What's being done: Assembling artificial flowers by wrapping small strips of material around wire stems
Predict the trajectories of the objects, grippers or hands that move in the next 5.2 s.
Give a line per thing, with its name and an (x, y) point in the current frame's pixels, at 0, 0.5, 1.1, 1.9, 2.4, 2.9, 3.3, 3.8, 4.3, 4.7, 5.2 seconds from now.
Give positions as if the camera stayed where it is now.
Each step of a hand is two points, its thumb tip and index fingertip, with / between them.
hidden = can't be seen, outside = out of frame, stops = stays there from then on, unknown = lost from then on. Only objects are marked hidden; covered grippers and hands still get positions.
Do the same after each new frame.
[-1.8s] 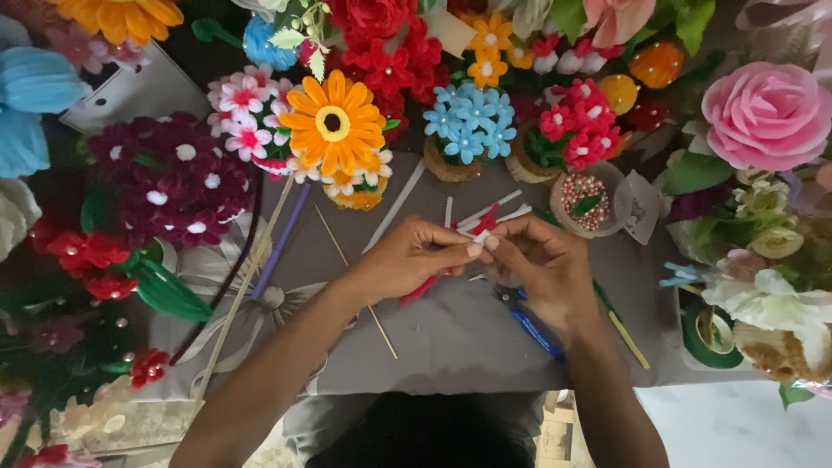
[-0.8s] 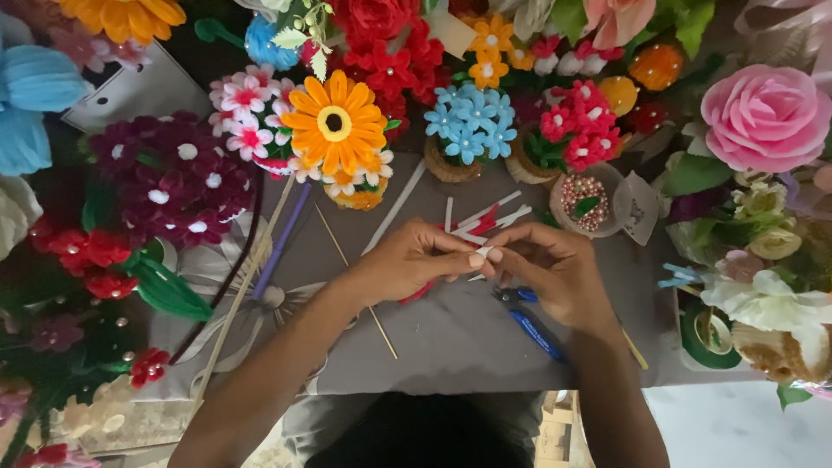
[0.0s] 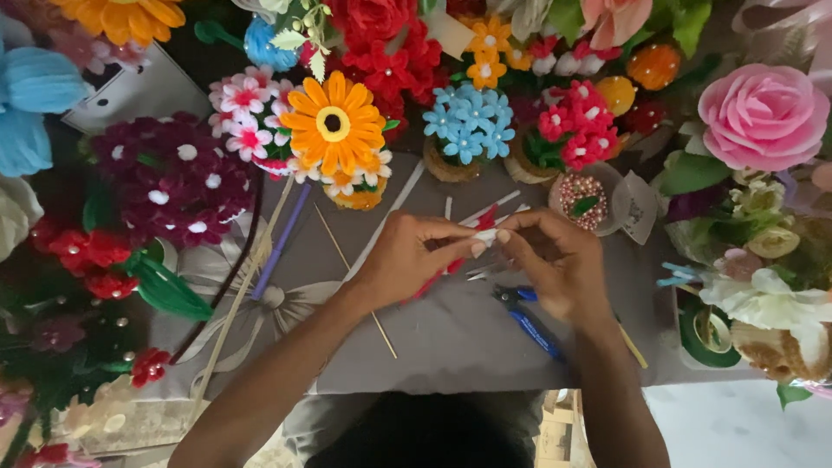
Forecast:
short white pipe cleaner: (485, 235) (484, 230) (479, 226) (490, 222) (498, 214) (470, 250) (471, 279) stops
short white pipe cleaner: hidden hidden hidden (476, 238) (461, 232) (466, 209) (481, 250) (474, 262) stops
red pipe cleaner: hidden hidden hidden hidden hidden hidden hidden (472, 238) (506, 234) (498, 227) (501, 223)
left hand: (479, 250)/(487, 235) (473, 244)/(478, 235) (465, 234)/(473, 236) (457, 238)/(462, 238) (449, 227)/(446, 224) (447, 233)/(460, 207) (457, 260)/(468, 251) (461, 267)/(462, 265) (478, 260)/(477, 246) (446, 210)/(445, 221) (442, 264)/(436, 246)
right hand: (501, 237)/(502, 231) (504, 229)/(506, 223) (498, 228)/(496, 222) (514, 232)/(510, 220) (521, 226)/(518, 218) (502, 248)/(491, 238) (503, 255)/(498, 249) (500, 240)/(497, 229) (551, 267)/(552, 255) (536, 253)/(538, 241) (530, 253)/(536, 242)

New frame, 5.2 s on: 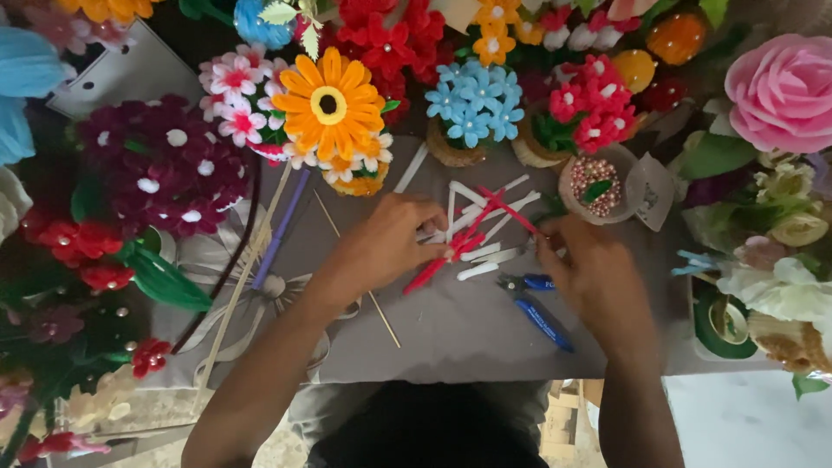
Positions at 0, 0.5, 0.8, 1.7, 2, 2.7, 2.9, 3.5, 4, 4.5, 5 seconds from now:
short white pipe cleaner: (480, 252) (480, 252) (480, 252) (480, 252) (480, 252) (472, 252) (477, 239) (477, 226) (476, 238) (477, 245) (475, 230)
red pipe cleaner: (465, 246) (465, 242) (470, 242) (488, 214) (482, 202) (472, 200) (469, 197) (474, 203) (482, 210) stops
left hand: (446, 253)/(441, 234) (449, 255)/(458, 242) (460, 247)/(460, 247) (476, 230)/(477, 218) (469, 215)/(469, 204) (474, 222)/(471, 208) (472, 216)/(468, 202) (480, 222)/(472, 205) (476, 230)/(473, 213) (469, 232)/(467, 214) (474, 220)/(468, 203)
right hand: (538, 242)/(545, 230) (488, 246)/(484, 237) (493, 245)/(486, 237) (507, 219)/(510, 211) (512, 224)/(515, 213) (481, 258)/(481, 245) (492, 251)/(489, 239) (480, 238)/(479, 229) (483, 240)/(485, 238) (482, 254)/(480, 243) (481, 241)/(482, 231)

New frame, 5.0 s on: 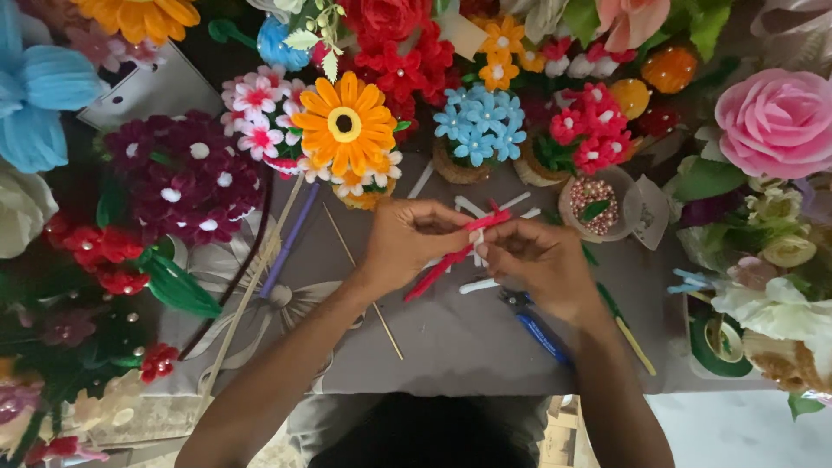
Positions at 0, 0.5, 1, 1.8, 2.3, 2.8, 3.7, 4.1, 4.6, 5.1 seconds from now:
short white pipe cleaner: (478, 244) (475, 240) (510, 218) (503, 214) (502, 219) (484, 233) (455, 241) (481, 235) (482, 240) (473, 239)
red pipe cleaner: (486, 222) (483, 220) (483, 220) (475, 217) (480, 223) (478, 219) (454, 212) (471, 205) (475, 212) (463, 197)
left hand: (476, 235)/(471, 218) (471, 236)/(468, 219) (479, 244)/(475, 227) (478, 243)/(478, 224) (484, 249)/(484, 240) (488, 242)/(490, 226) (472, 210)/(465, 220) (480, 222)/(476, 219) (486, 230)/(483, 235) (475, 212)/(475, 216)
right hand: (483, 255)/(484, 246) (488, 248)/(486, 238) (515, 228)/(520, 221) (508, 233)/(508, 221) (507, 233)/(508, 228) (486, 238)/(490, 232) (462, 262)/(460, 261) (486, 244)/(486, 242) (485, 254)/(490, 258) (488, 271)/(484, 266)

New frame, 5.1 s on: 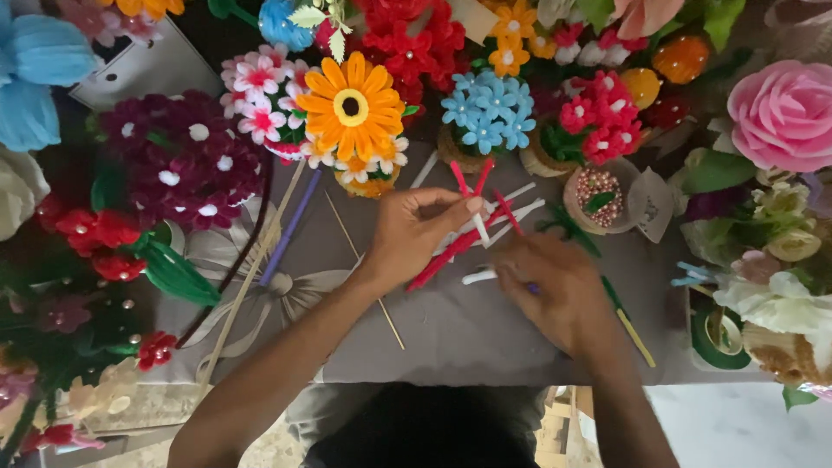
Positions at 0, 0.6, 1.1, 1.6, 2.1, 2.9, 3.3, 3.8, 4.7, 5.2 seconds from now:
short white pipe cleaner: (478, 277) (475, 263) (493, 224) (490, 228) (490, 232) (526, 208) (515, 209) (487, 233) (486, 254) (479, 260)
short white pipe cleaner: (481, 229) (485, 242) (488, 247) (475, 245) (470, 249) (473, 260) (474, 262) (482, 249) (472, 255) (470, 260)
red pipe cleaner: (471, 186) (484, 197) (489, 204) (487, 206) (486, 207) (491, 215) (491, 216) (489, 203) (502, 208) (496, 211)
left hand: (483, 201)/(482, 205) (489, 215)/(484, 219) (489, 224)/(489, 223) (486, 219)/(486, 226) (486, 224)/(483, 227) (488, 238)/(489, 236) (492, 237)/(490, 241) (485, 223)/(486, 223) (493, 232)/(490, 221) (502, 242)/(499, 227)
right hand: (494, 262)/(489, 256) (474, 274)/(481, 261) (498, 236)/(502, 227) (494, 243)/(497, 229) (498, 232)/(501, 227) (540, 211)/(540, 210) (522, 220)/(522, 218) (498, 237)/(497, 235) (501, 219)/(502, 224) (504, 217)/(504, 224)

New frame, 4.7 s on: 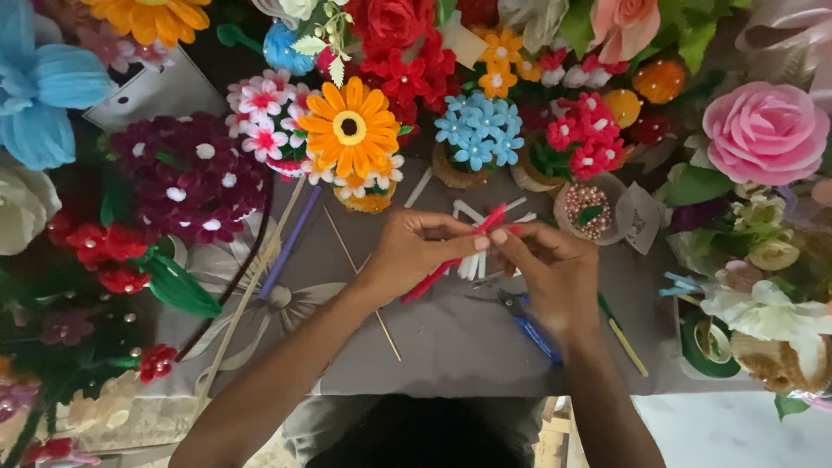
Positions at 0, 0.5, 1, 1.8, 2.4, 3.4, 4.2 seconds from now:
short white pipe cleaner: (478, 265) (472, 271) (466, 269) hidden hidden hidden (461, 243)
short white pipe cleaner: (465, 266) (463, 271) (457, 268) hidden hidden hidden (454, 246)
left hand: (485, 244)/(481, 234) (493, 253)/(490, 239) (490, 255)/(488, 243) (486, 236)/(481, 221) (475, 234)/(480, 223) (474, 224)/(474, 214) (480, 254)/(482, 231)
right hand: (493, 232)/(493, 236) (495, 230)/(496, 237) (496, 231)/(500, 228) (484, 242)/(485, 226) (479, 242)/(477, 233) (471, 252)/(477, 236) (488, 247)/(479, 235)

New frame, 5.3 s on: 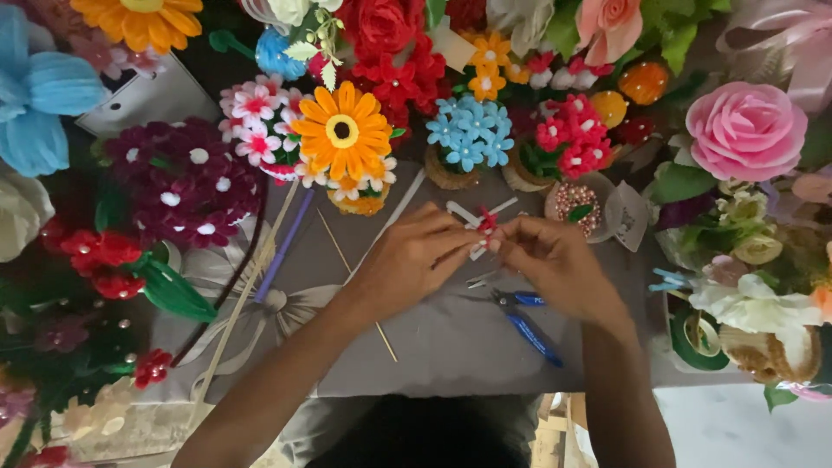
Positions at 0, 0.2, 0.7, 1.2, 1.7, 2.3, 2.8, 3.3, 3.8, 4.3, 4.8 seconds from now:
short white pipe cleaner: hidden hidden hidden hidden hidden (442, 248) (441, 244) (445, 245) (453, 273) (451, 281) hidden
short white pipe cleaner: hidden hidden hidden hidden hidden (434, 253) (433, 249) (437, 246) (443, 269) (439, 279) hidden
left hand: (474, 247)/(485, 242) (480, 251)/(490, 244) (479, 246)/(488, 243) (475, 246)/(482, 244) (467, 240)/(477, 236) (471, 236)/(481, 234) (471, 238)/(477, 236) (478, 249)/(480, 250) (475, 259)/(476, 262) stops
right hand: (490, 248)/(489, 252) (494, 253)/(489, 258) (501, 252)/(491, 253) (484, 252)/(487, 230) (496, 246)/(527, 198) (503, 227)/(507, 235) (506, 233)/(529, 215) (489, 252)/(484, 245) (493, 265)/(489, 262) (493, 277)/(486, 266) (492, 271)/(489, 265)

